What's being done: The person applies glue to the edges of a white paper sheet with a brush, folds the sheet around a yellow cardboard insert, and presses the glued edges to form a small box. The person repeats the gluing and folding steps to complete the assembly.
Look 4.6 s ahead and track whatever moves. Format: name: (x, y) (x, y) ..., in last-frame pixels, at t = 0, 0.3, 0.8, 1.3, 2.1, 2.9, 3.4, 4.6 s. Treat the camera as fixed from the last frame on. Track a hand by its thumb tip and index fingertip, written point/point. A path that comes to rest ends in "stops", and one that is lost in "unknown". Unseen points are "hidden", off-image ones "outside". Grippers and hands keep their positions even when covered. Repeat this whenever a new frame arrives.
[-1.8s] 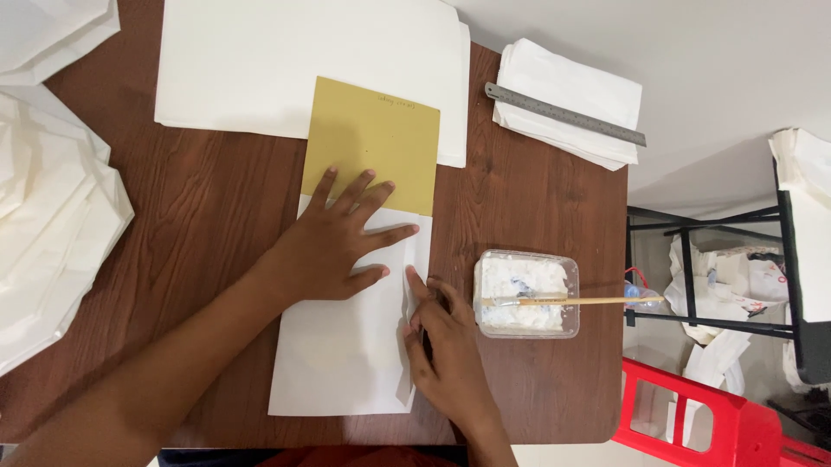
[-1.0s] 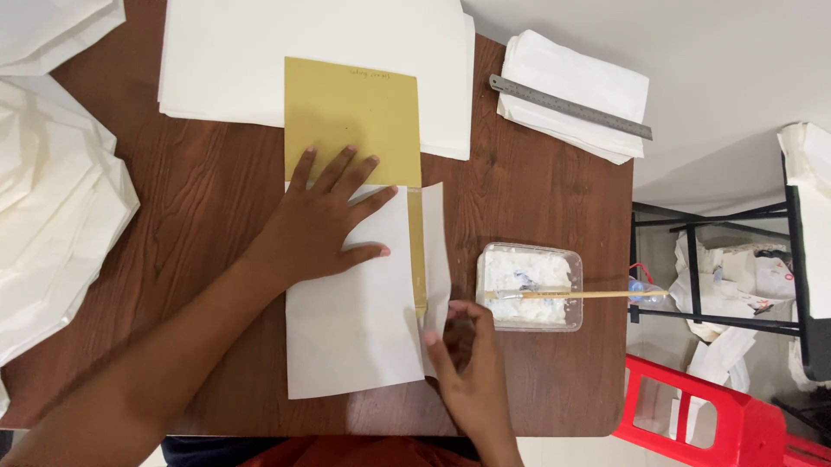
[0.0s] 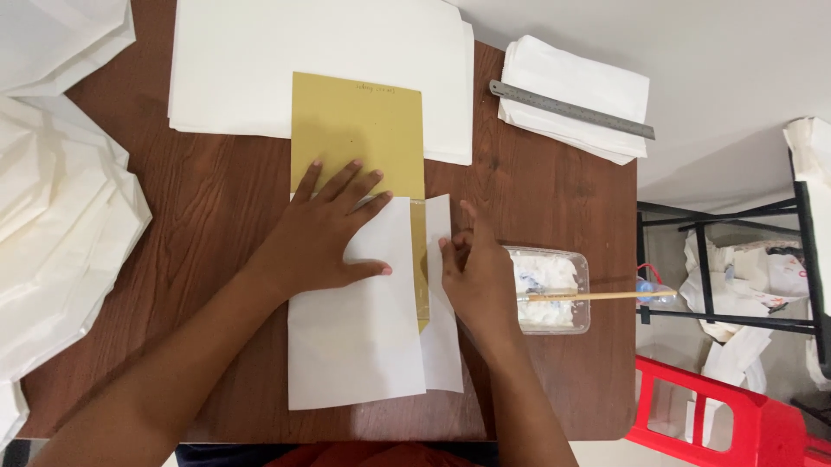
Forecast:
left hand: (386, 270)/(386, 201) (384, 273)/(388, 202) (391, 269)/(393, 200) (393, 268)/(400, 204) (419, 258)/(387, 210) (405, 248)/(395, 225) (360, 222)/(396, 208) (347, 210)/(397, 218)
right hand: (445, 242)/(467, 204) (450, 237)/(464, 206) (420, 251)/(428, 225) (431, 260)/(407, 232) (408, 363)/(426, 291) (443, 347)/(423, 325) (379, 276)/(401, 222) outside/(271, 387)

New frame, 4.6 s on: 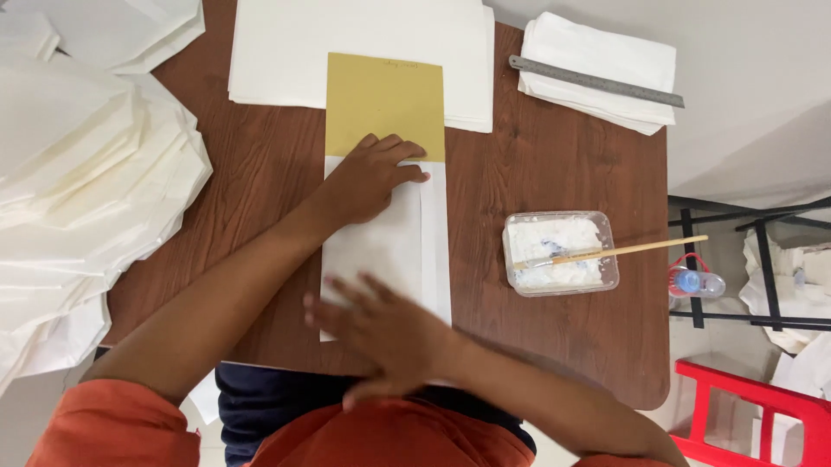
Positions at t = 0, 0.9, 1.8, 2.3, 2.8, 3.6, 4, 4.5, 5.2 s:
white paper sheet: (386, 249) (367, 256) (370, 253) (376, 256) (372, 235) stops
wooden glue brush: (610, 252) (610, 252) (610, 252) (610, 252) (742, 312) (671, 333) (679, 327) (694, 329) (694, 331)
left hand: (378, 173)/(423, 180) (390, 189)/(403, 177) (409, 202)/(419, 168) (433, 238)/(445, 185) (528, 322)/(550, 219) (534, 302)/(556, 216) (533, 305)/(555, 215) stops
right hand: (344, 412)/(309, 316) (433, 316)/(444, 282) (467, 329)/(468, 313) (677, 251)/(649, 253) (773, 328)/(735, 319) (698, 333)/(657, 336) (705, 332)/(667, 323) (714, 336)/(678, 324) (710, 334)/(675, 324)

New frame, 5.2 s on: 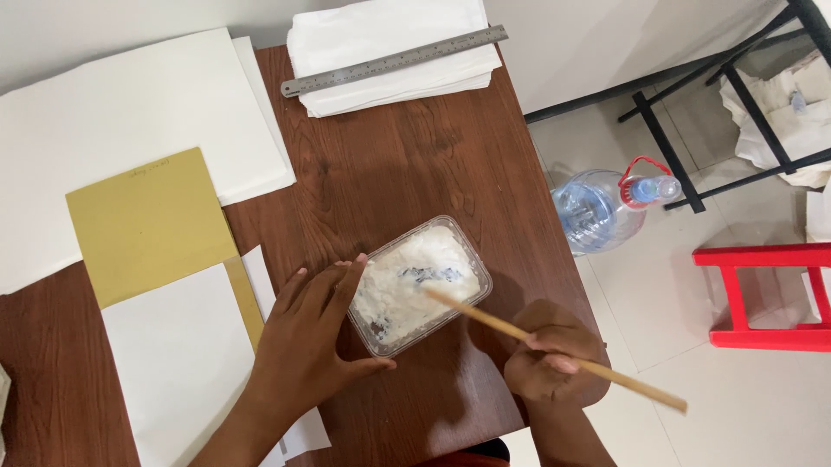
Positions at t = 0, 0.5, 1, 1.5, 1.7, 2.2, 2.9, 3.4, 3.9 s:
white paper sheet: (192, 367) (192, 367) (206, 393) (200, 392) (198, 392) (183, 385) (182, 386) (192, 383) (196, 380)
wooden glue brush: (552, 348) (550, 302) (451, 283) (268, 385) (267, 382) (293, 268) (332, 289) (460, 265) (475, 253)
left hand: (399, 368)/(362, 258) (414, 361)/(364, 252) (270, 340)/(241, 260) (287, 337)/(248, 261) (285, 341)/(246, 260) (275, 348)/(240, 260) (272, 350)/(240, 258) (273, 350)/(246, 256) (275, 349)/(254, 256)
right hand: (562, 352)/(536, 340) (619, 304)/(578, 305) (538, 257)/(509, 261) (285, 412)/(322, 390) (272, 404)/(299, 380) (289, 263)/(312, 276) (336, 291)/(361, 281) (449, 267)/(458, 262) (458, 248)/(463, 256)

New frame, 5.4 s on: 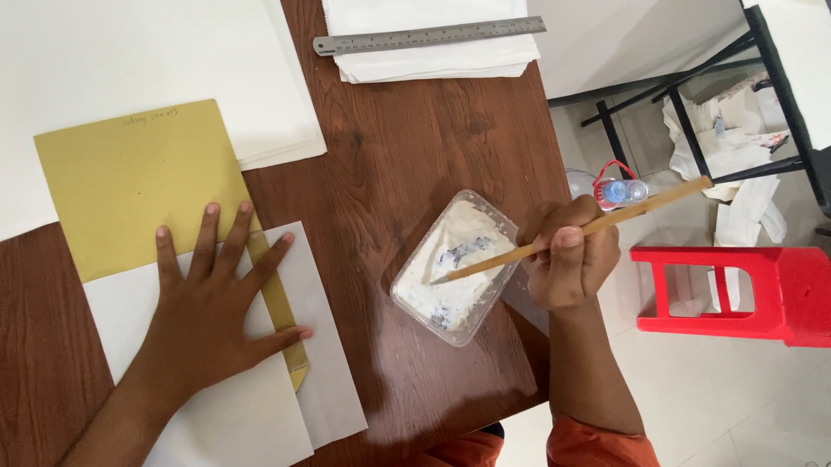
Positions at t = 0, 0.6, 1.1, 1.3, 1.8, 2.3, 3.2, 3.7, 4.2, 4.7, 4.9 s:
wooden glue brush: (569, 233) (564, 215) (579, 285) (506, 365) (474, 396) (449, 367) (414, 363) (462, 318) (433, 363) (449, 292) (508, 323)
right hand: (567, 225)/(543, 244) (577, 194)/(561, 216) (615, 284)/(581, 283) (521, 380)/(491, 359) (471, 415)/(464, 392) (450, 374)/(447, 359) (429, 388)/(460, 384) (454, 320)/(459, 319) (434, 374)/(439, 361) (455, 283)/(445, 296) (485, 308)/(473, 314)

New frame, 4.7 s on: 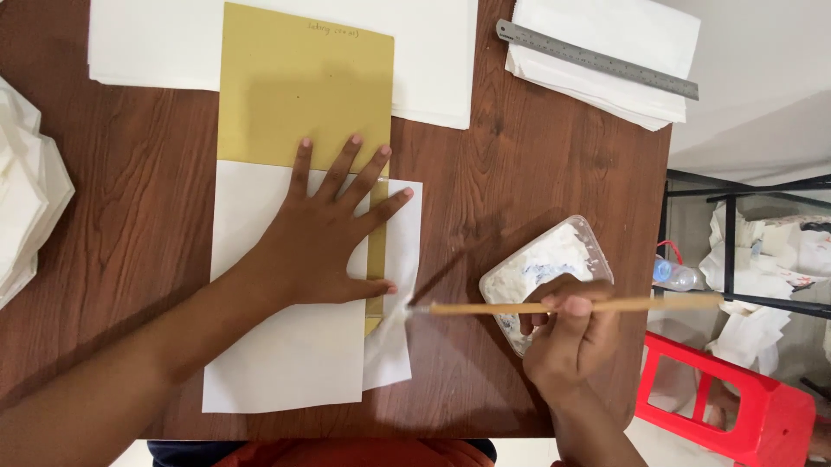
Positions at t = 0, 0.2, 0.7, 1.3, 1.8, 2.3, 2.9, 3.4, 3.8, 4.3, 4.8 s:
wooden glue brush: (565, 306) (576, 355) (539, 387) (563, 314) (649, 342) (726, 302) (734, 278) (729, 268) (746, 325) (734, 276) (599, 298)
right hand: (579, 301)/(555, 309) (561, 333)/(539, 333) (553, 400)/(532, 385) (567, 317)/(543, 301) (688, 352)/(655, 339) (737, 286)/(682, 295) (773, 269)/(723, 275) (769, 258)/(719, 265) (786, 329)/(727, 318) (809, 277)/(747, 275) (633, 318)/(607, 297)

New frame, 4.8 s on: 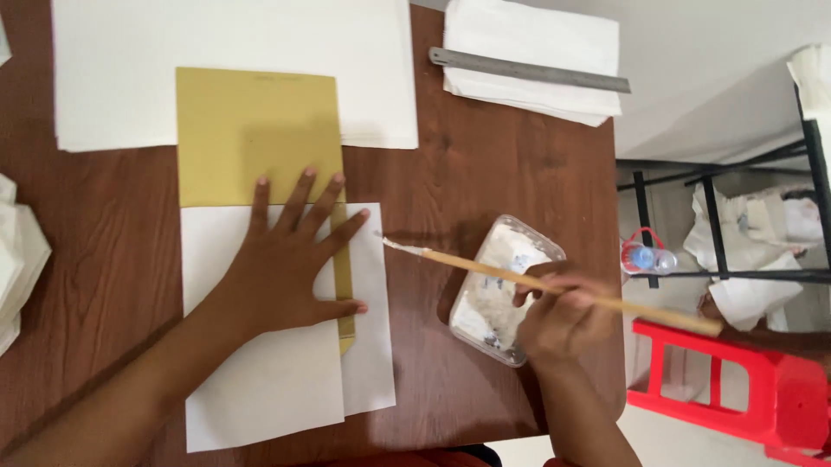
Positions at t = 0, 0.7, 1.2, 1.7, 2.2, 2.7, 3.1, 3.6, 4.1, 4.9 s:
wooden glue brush: (548, 285) (511, 236) (491, 271) (503, 209) (505, 262) (527, 226) (500, 227) (453, 301) (433, 307) (583, 272)
right hand: (578, 299)/(557, 284) (538, 213)/(513, 234) (496, 280)/(484, 262) (509, 192)/(494, 214) (498, 265)/(486, 248) (539, 217)/(520, 229) (498, 227)/(486, 221) (452, 300)/(474, 316) (445, 356)/(459, 327) (639, 251)/(620, 249)

